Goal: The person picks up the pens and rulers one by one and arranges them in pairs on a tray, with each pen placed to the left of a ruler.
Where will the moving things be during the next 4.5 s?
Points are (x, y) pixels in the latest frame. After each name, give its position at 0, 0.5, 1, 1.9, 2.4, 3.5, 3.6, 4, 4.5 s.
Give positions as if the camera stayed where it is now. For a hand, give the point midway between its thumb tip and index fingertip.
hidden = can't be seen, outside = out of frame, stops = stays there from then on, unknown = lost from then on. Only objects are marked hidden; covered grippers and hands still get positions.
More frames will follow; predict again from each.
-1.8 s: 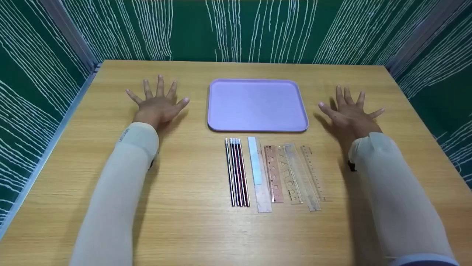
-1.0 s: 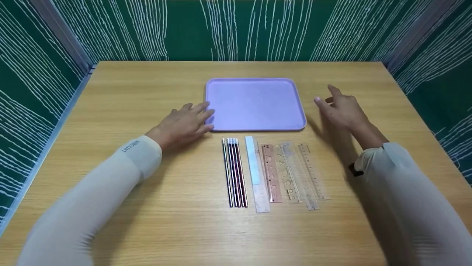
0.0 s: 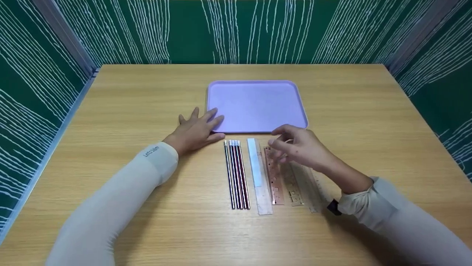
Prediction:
right hand: (279, 138) (263, 155) (252, 166) (247, 169) (247, 172) (249, 169) (249, 169) (249, 163) (249, 159)

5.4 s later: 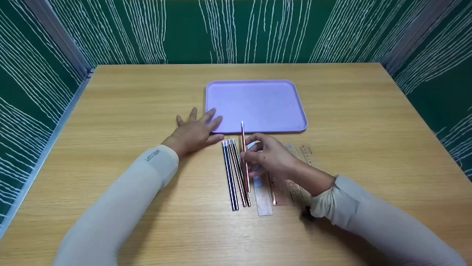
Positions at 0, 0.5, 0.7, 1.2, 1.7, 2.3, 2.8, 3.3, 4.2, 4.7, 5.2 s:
red striped pencil: (246, 157) (246, 149) (246, 145) (244, 137) (239, 127) (235, 118) (234, 112) (234, 108) (228, 103) (225, 104) (223, 106)
right hand: (251, 149) (252, 142) (252, 139) (250, 130) (245, 121) (241, 112) (240, 106) (240, 101) (236, 97) (233, 99) (232, 106)

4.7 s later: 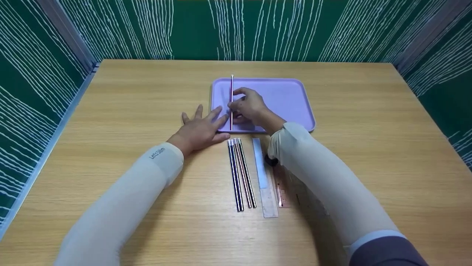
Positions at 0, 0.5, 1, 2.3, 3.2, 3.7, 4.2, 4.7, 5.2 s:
right hand: (240, 98) (239, 104) (239, 108) (246, 108) (279, 123) (298, 129) (321, 140) (328, 151) (329, 157)

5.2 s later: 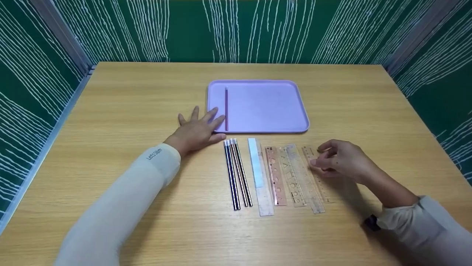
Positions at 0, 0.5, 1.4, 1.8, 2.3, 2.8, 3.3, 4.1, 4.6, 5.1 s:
short clear plastic ruler: (317, 175) (317, 175) (316, 175) (318, 175) (321, 177) (326, 179) (324, 179) (322, 178) (328, 181) (333, 185)
right hand: (323, 155) (324, 162) (325, 166) (326, 168) (326, 172) (326, 172) (311, 162) (315, 169) (316, 171) (328, 183)

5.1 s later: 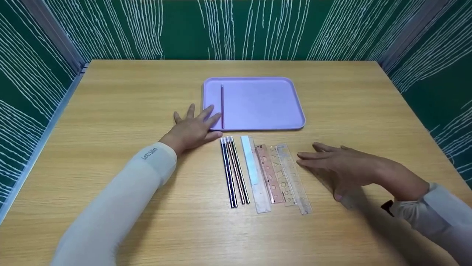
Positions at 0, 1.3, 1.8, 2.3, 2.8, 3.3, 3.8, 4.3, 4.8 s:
short clear plastic ruler: (329, 181) (319, 173) (318, 172) (318, 173) (318, 174) (316, 171) (309, 161) (305, 157) (302, 151)
right hand: (324, 179) (319, 164) (318, 163) (315, 163) (315, 163) (316, 156) (318, 146) (314, 151) (309, 147)

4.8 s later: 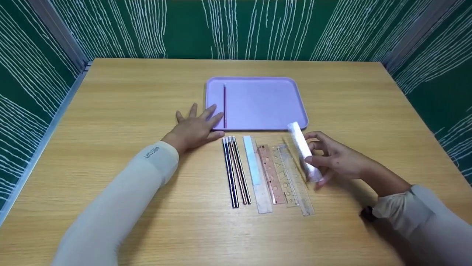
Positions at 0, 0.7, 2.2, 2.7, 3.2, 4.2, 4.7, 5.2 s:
short clear plastic ruler: (305, 151) (288, 143) (248, 117) (240, 108) (238, 104) (234, 106) stops
right hand: (312, 148) (294, 140) (257, 113) (250, 103) (248, 99) (244, 104) stops

